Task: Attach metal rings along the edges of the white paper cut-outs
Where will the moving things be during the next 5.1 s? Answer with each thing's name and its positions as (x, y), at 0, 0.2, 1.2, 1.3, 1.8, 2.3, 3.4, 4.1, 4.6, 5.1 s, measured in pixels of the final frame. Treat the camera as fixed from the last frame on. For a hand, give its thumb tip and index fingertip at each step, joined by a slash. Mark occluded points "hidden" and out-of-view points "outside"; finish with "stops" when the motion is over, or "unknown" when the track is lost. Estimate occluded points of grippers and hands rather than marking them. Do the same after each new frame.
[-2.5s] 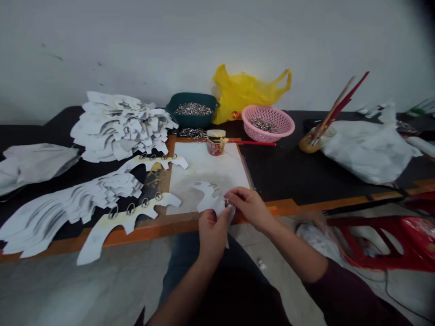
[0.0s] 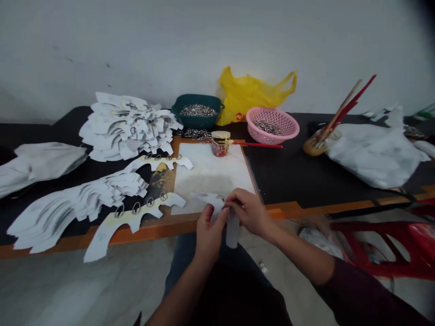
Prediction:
left hand: (224, 207)/(222, 204) (216, 203)/(214, 198) (222, 208)/(213, 208) (221, 208)/(212, 207) (213, 202)/(212, 198) (206, 196)/(202, 192) (212, 220)/(209, 202) (216, 215)/(212, 199) (219, 217)/(219, 200) (203, 203)/(206, 193)
right hand: (229, 202)/(227, 206) (231, 204)/(228, 207) (222, 201)/(222, 202) (221, 200)/(221, 201) (221, 198)/(217, 193) (217, 204)/(214, 189) (239, 217)/(236, 203) (232, 216)/(229, 200) (235, 211)/(233, 197) (229, 208)/(231, 202)

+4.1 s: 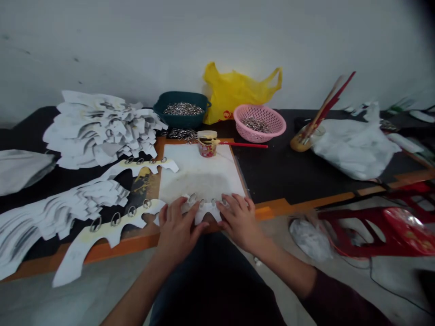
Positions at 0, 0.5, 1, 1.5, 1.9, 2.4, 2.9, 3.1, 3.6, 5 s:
white paper cut-out with metal rings: (206, 209) (203, 206) (201, 207) (194, 204) (100, 104) (96, 119) (85, 109) (93, 102) (105, 102) (105, 102)
white paper cut-out with metal rings: (109, 230) (109, 230) (109, 230) (109, 230) (109, 230) (109, 230) (109, 230) (109, 230) (111, 229) (204, 213)
left hand: (203, 221)/(199, 203) (207, 222)/(207, 204) (189, 209)/(193, 197) (153, 198)/(156, 190) (54, 82)/(49, 83) (64, 132)/(48, 129) (55, 112)/(54, 114) (47, 78)/(34, 80) (74, 247)/(72, 238) (203, 204)/(197, 197)
right hand: (220, 220)/(216, 204) (223, 215)/(221, 200) (217, 211)/(219, 205) (197, 198)/(201, 193) (109, 95)/(121, 88) (152, 178)/(148, 176) (155, 200)/(148, 200) (152, 204)/(144, 202) (157, 208)/(146, 202) (206, 201)/(202, 200)

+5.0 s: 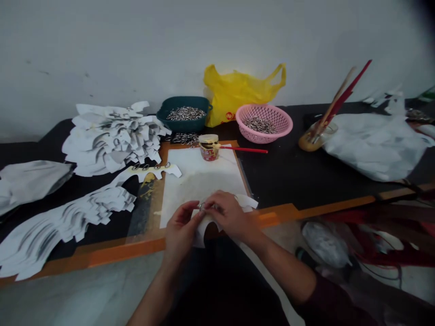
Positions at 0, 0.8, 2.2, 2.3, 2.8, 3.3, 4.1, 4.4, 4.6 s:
white paper cut-out with metal rings: (205, 220) (210, 222) (210, 219) (209, 220) (208, 217) (203, 222) (205, 211) (203, 211) (202, 213)
left hand: (204, 212)/(198, 204) (210, 213)/(207, 213) (207, 227)/(201, 224) (207, 228)/(202, 225) (205, 228)/(200, 227) (200, 228)/(196, 222) (198, 209)/(197, 214) (196, 211)/(192, 208) (199, 212)/(199, 215)
right hand: (207, 209)/(203, 208) (213, 218)/(208, 218) (210, 228)/(210, 223) (211, 227)/(211, 226) (212, 224)/(207, 227) (208, 226)/(201, 222) (211, 205)/(205, 208) (211, 208)/(206, 212) (208, 212)/(205, 217)

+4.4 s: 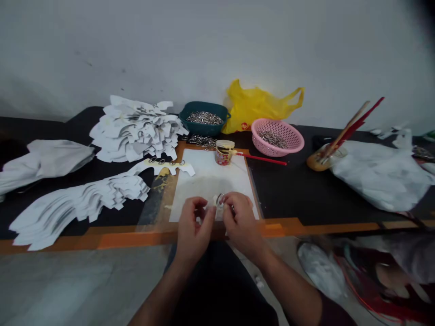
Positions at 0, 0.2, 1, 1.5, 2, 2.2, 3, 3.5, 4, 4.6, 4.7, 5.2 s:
white paper cut-out with metal rings: (219, 208) (218, 211) (225, 218) (229, 220) (227, 219) (226, 219) (228, 218) (251, 204) (222, 201) stops
left hand: (213, 207)/(209, 204) (216, 209)/(215, 211) (221, 210)/(220, 214) (222, 212)/(220, 216) (225, 212)/(223, 216) (223, 212)/(223, 217) (222, 216)/(221, 219) (244, 193)/(237, 196) (214, 199)/(214, 200) (214, 199)/(210, 196) stops
right hand: (228, 206)/(223, 210) (225, 210)/(221, 214) (231, 210)/(228, 215) (234, 213)/(232, 218) (234, 217)/(231, 221) (234, 218)/(228, 219) (238, 218)/(233, 221) (263, 196)/(258, 200) (225, 200)/(223, 200) (228, 201)/(225, 199) (228, 200)/(225, 199) (226, 204)/(221, 202)

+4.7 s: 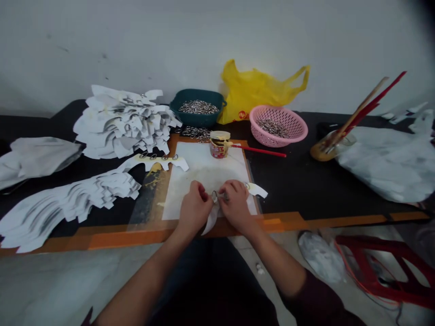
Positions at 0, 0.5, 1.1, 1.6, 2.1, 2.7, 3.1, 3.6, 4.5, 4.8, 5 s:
white paper cut-out with metal rings: (216, 200) (214, 200) (214, 198) (214, 198) (214, 200) (215, 198) (218, 199) (218, 213) stops
left hand: (207, 197)/(204, 192) (206, 196)/(206, 192) (206, 197)/(213, 194) (209, 201)/(217, 196) (205, 200)/(207, 196) (210, 199)/(209, 196) (212, 202)/(212, 195) (211, 209)/(211, 204) (212, 216)/(212, 217) (213, 214)/(212, 211) (214, 216)/(213, 213)
right hand: (223, 197)/(219, 195) (221, 201)/(215, 199) (216, 202)/(214, 203) (216, 202)/(213, 203) (221, 199)/(213, 197) (222, 198)/(213, 190) (228, 201)/(223, 182) (217, 206)/(222, 209) (218, 208)/(221, 215) (220, 212)/(221, 218) (221, 211)/(223, 218)

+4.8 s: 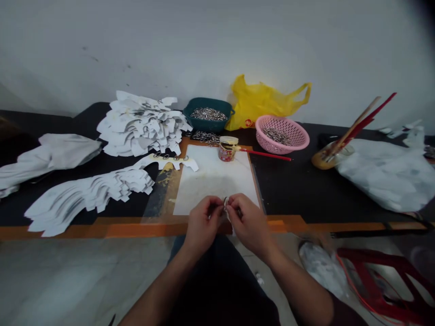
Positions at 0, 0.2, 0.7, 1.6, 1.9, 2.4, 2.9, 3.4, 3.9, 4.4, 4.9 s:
white paper cut-out with metal rings: (227, 211) (227, 209) (225, 210) (226, 213) (227, 216) (225, 216) (223, 219) (225, 218) (227, 219) (255, 227) (231, 205)
left hand: (223, 209)/(222, 206) (225, 210)/(224, 208) (225, 209)/(221, 208) (225, 210)/(221, 207) (227, 207)/(223, 206) (225, 207)/(222, 210) (217, 209)/(221, 212) (216, 209)/(221, 211) (219, 213)/(223, 215) (249, 213)/(230, 205) (223, 200)/(221, 198)
right hand: (230, 207)/(231, 212) (231, 206)/(233, 212) (230, 209)/(232, 214) (229, 210)/(230, 217) (231, 209)/(233, 216) (232, 211)/(234, 218) (232, 215)/(231, 220) (233, 216)/(233, 221) (235, 218)/(236, 224) (259, 217)/(257, 223) (232, 201)/(232, 197)

